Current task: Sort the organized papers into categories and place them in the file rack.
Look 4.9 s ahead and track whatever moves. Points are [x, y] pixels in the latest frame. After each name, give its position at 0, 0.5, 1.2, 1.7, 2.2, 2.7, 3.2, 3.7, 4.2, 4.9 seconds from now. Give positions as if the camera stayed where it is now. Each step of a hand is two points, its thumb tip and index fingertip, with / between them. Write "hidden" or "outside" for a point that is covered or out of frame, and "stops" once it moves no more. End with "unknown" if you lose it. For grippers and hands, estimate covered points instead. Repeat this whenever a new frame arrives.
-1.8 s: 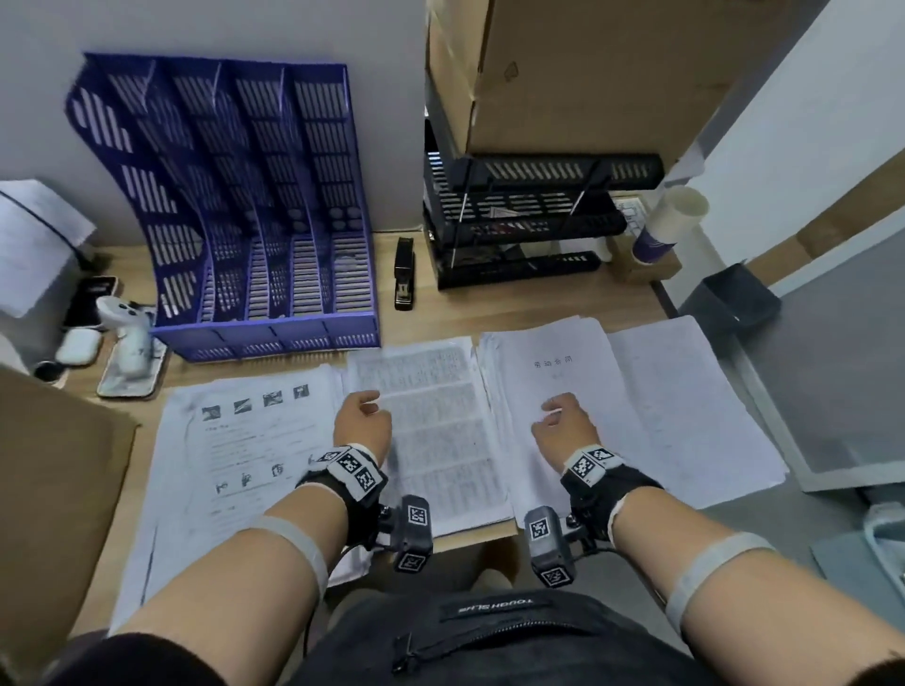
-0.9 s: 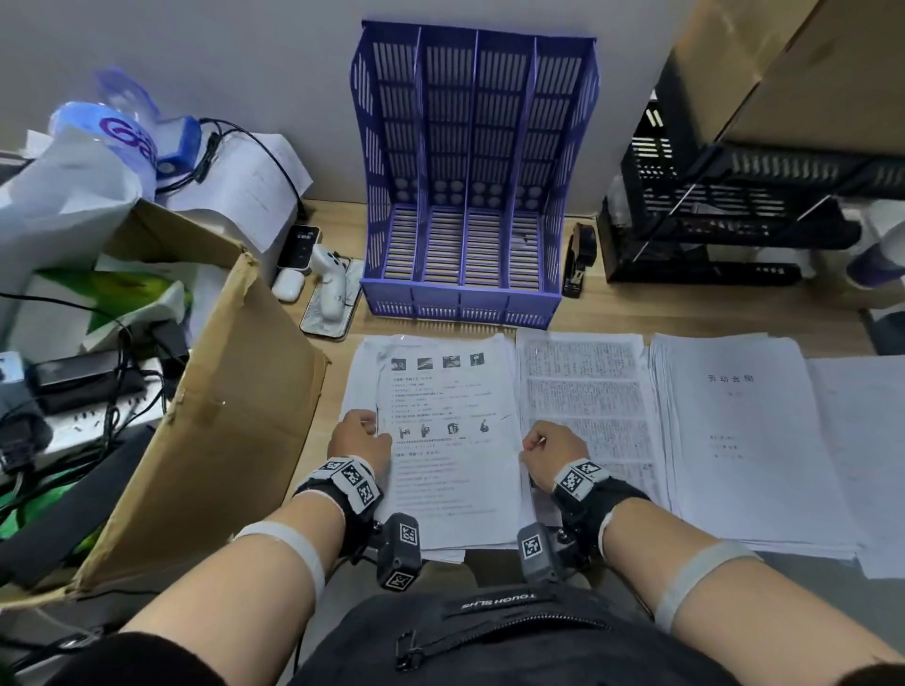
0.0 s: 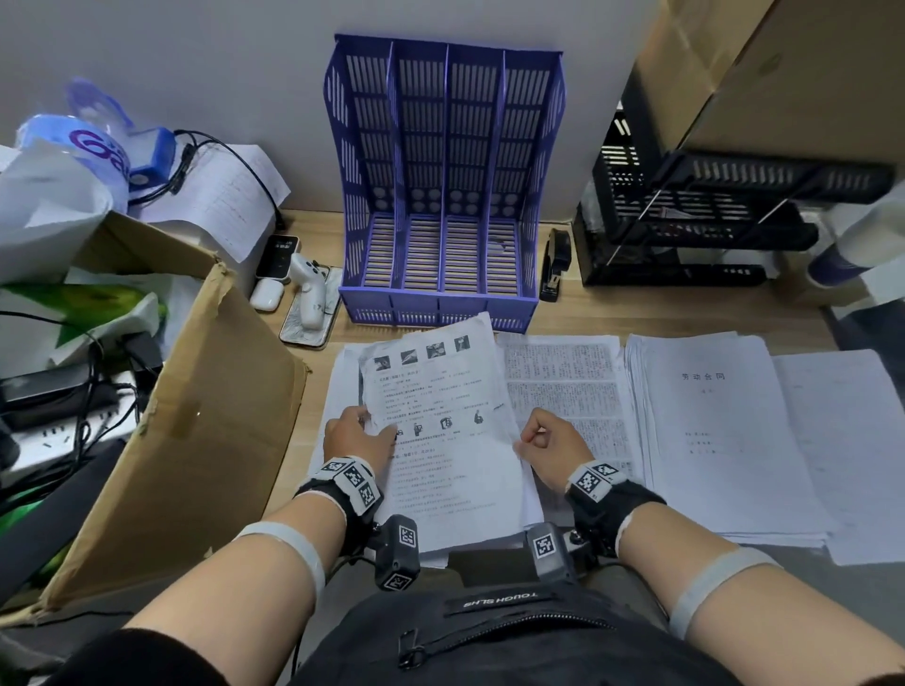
worksheet papers with small pictures: [441, 431] [461, 428] [515, 389] [597, 412] [574, 409] stops
printed text papers: hidden hidden [396, 387] [396, 387] [439, 443] [520, 411] [715, 409] [752, 418] [709, 418] [709, 418]
papers with black side stripe: hidden hidden hidden hidden hidden [416, 401] [416, 401] [416, 401] [416, 401] [438, 438]
left hand: [391, 424]/[368, 412] [409, 424]/[403, 417] [450, 384]/[438, 372] [435, 407]/[437, 392] [374, 437]/[378, 420] [464, 403]/[449, 399] [641, 406]/[630, 402] [670, 418]/[661, 409] [385, 434]/[367, 418] [384, 450]/[383, 450]
right hand: [519, 447]/[530, 447] [522, 444]/[534, 444] [568, 420]/[571, 400] [638, 440]/[656, 403] [497, 448]/[509, 446] [582, 399]/[579, 399] [768, 463]/[759, 453] [819, 471]/[809, 446] [522, 448]/[516, 442] [487, 457]/[502, 446]

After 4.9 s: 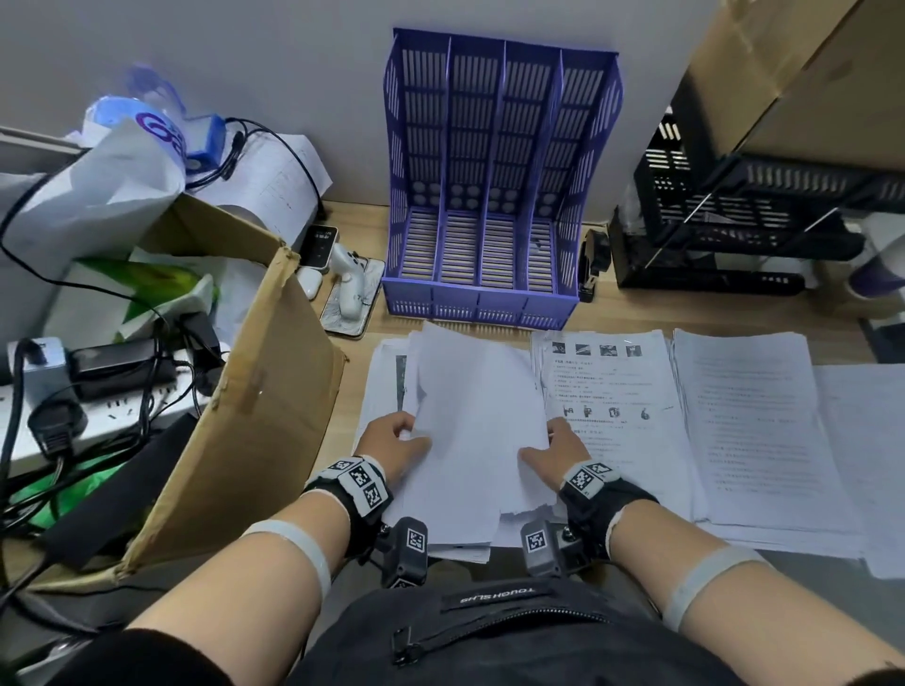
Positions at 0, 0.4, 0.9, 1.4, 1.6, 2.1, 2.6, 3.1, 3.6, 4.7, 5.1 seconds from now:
papers with black side stripe: [474, 431] [469, 423] [541, 396] [522, 415] [492, 432] [443, 439] [459, 383] [479, 322] [455, 197] [423, 100] [415, 172]
left hand: [425, 440]/[425, 439] [432, 400]/[438, 411] [485, 393]/[472, 378] [477, 400]/[480, 402] [447, 408]/[437, 411] [395, 425]/[377, 421] [403, 368]/[407, 353] [436, 337]/[423, 310] [405, 269]/[421, 273] [437, 233]/[421, 233] [408, 258]/[407, 279]
right hand: [525, 452]/[539, 442] [521, 419]/[527, 411] [564, 386]/[557, 369] [568, 433]/[559, 419] [552, 448]/[539, 435] [492, 444]/[486, 438] [503, 392]/[515, 366] [520, 345]/[515, 329] [398, 265]/[450, 212] [428, 115]/[428, 138] [450, 201]/[435, 213]

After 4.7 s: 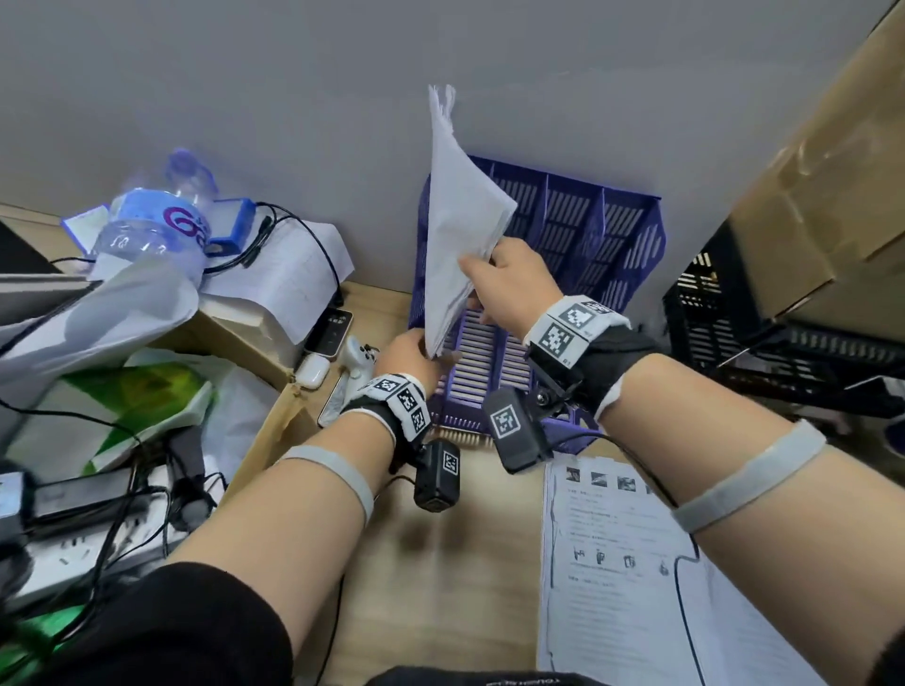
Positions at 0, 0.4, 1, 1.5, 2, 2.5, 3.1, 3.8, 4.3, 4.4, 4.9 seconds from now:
worksheet papers with small pictures: [622, 566] [622, 566] [599, 572] [607, 472] [586, 411] [633, 393] [532, 300] [496, 282] [517, 299] stops
printed text papers: [756, 636] [756, 636] [756, 636] [756, 636] [756, 636] [756, 636] [756, 636] [756, 636] [756, 636] [756, 636] [823, 622]
papers with black side stripe: [460, 226] [441, 285] [455, 303] [455, 303] [455, 303] [455, 303] [414, 275] [430, 283] [455, 304] stops
left hand: [458, 351]/[440, 345] [424, 371]/[419, 390] [587, 552]/[566, 555] [573, 485]/[573, 459] [546, 438]/[548, 451] [564, 424]/[566, 403] [439, 377]/[405, 313] [444, 385]/[433, 353] [577, 481]/[584, 485] [615, 514]/[621, 518] [733, 586]/[703, 573]
right hand: [466, 259]/[462, 274] [477, 337]/[459, 344] [629, 612]/[645, 592] [648, 509]/[664, 490] [562, 507]/[615, 466] [586, 451]/[577, 459] [522, 384]/[522, 401] [493, 329]/[503, 325] [634, 518]/[640, 487] [698, 572]/[703, 543] [833, 642]/[853, 628]

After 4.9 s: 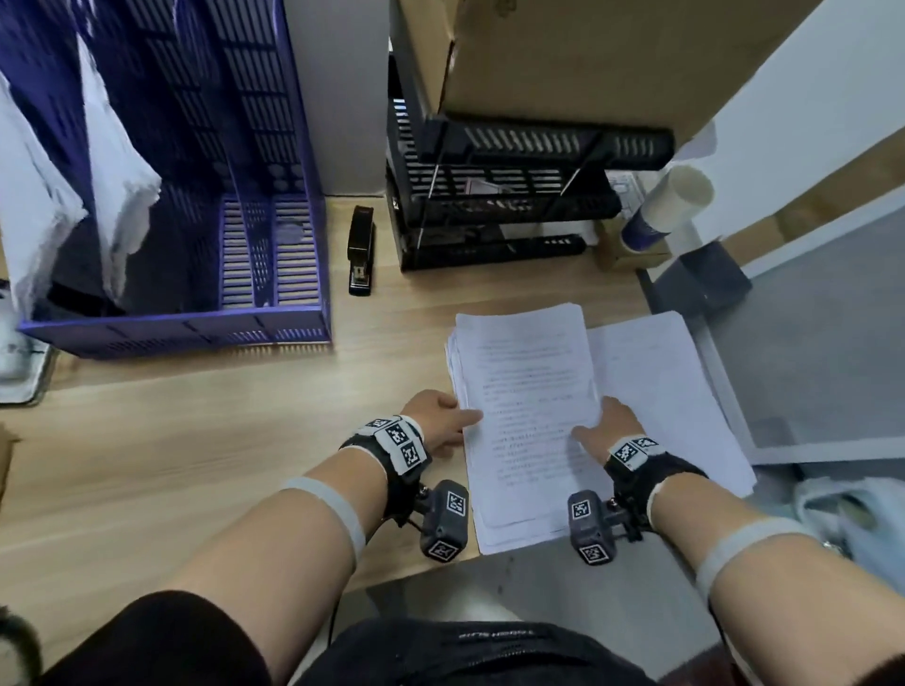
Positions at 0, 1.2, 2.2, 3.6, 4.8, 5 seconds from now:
printed text papers: [526, 421] [263, 438] [71, 218] [95, 115] [211, 197] [211, 197]
stack of faintly printed white papers: [667, 399] [667, 399] [667, 399] [667, 399] [596, 407] [575, 413]
left hand: [479, 415]/[463, 412] [291, 396]/[286, 360] [132, 279]/[176, 253] [120, 296]/[103, 239] [522, 408]/[525, 401] [518, 395]/[498, 383]
right hand: [574, 430]/[595, 412] [401, 387]/[406, 375] [221, 287]/[250, 321] [122, 260]/[153, 252] [573, 429]/[566, 405] [618, 413]/[629, 387]

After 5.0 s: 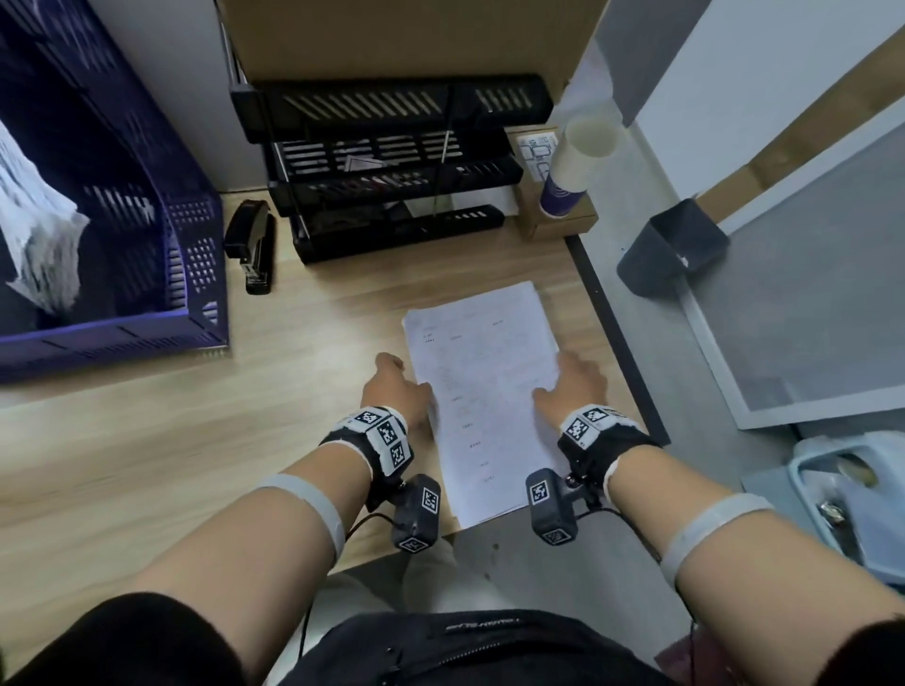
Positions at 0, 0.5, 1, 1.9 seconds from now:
stack of faintly printed white papers: [488, 396] [399, 391] [179, 349] outside
left hand: [423, 383]/[406, 371] [393, 386]/[380, 375] [245, 326]/[248, 311] [25, 304]/[66, 280]
right hand: [535, 391]/[551, 362] [476, 391]/[474, 372] [381, 346]/[391, 333] [70, 304]/[105, 294]

